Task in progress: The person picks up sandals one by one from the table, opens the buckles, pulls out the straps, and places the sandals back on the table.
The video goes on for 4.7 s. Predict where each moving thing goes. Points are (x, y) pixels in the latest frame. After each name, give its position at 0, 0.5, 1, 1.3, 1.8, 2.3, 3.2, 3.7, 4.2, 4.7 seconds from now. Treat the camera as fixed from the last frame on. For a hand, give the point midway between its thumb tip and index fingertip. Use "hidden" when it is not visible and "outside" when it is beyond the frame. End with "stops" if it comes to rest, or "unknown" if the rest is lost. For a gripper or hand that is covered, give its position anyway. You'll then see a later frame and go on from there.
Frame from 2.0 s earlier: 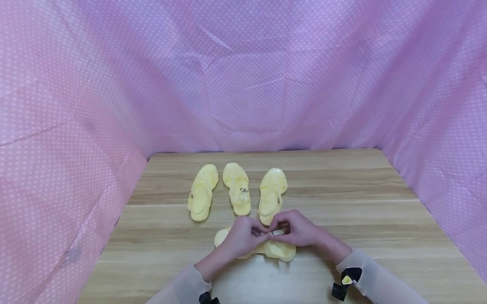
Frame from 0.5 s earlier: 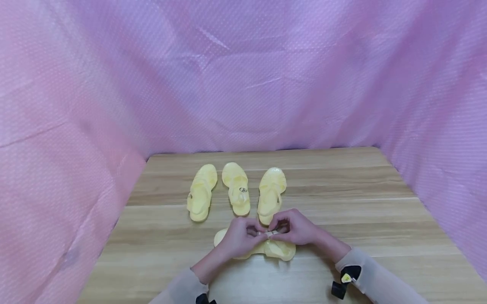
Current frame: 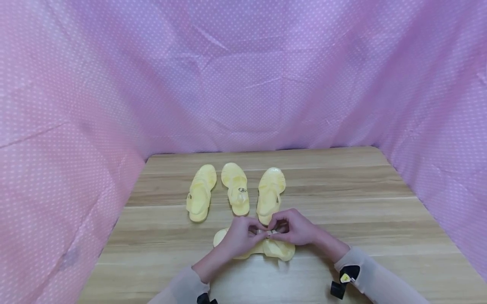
left hand: (267, 235) (267, 236) (267, 236) (267, 236) (267, 237) (266, 237) (262, 238) (275, 224) (267, 247) (267, 249)
right hand: (268, 238) (267, 238) (269, 238) (269, 238) (267, 238) (267, 238) (268, 238) (280, 221) (269, 236) (265, 243)

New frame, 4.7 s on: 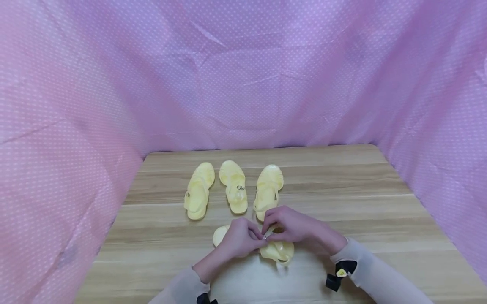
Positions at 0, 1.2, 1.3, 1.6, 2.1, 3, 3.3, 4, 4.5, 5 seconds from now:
left hand: (264, 246) (259, 244) (260, 242) (261, 243) (260, 244) (256, 245) (259, 241) (257, 242) (259, 237) (258, 237)

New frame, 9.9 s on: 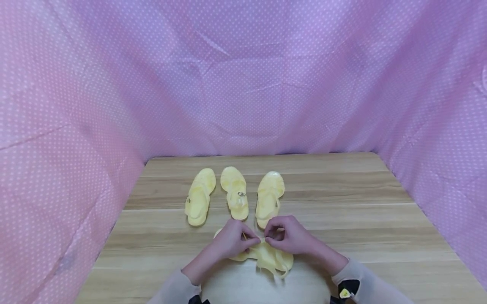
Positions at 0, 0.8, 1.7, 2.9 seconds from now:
left hand: (259, 244) (259, 241) (226, 235) unknown
right hand: (264, 242) (265, 240) (272, 262) unknown

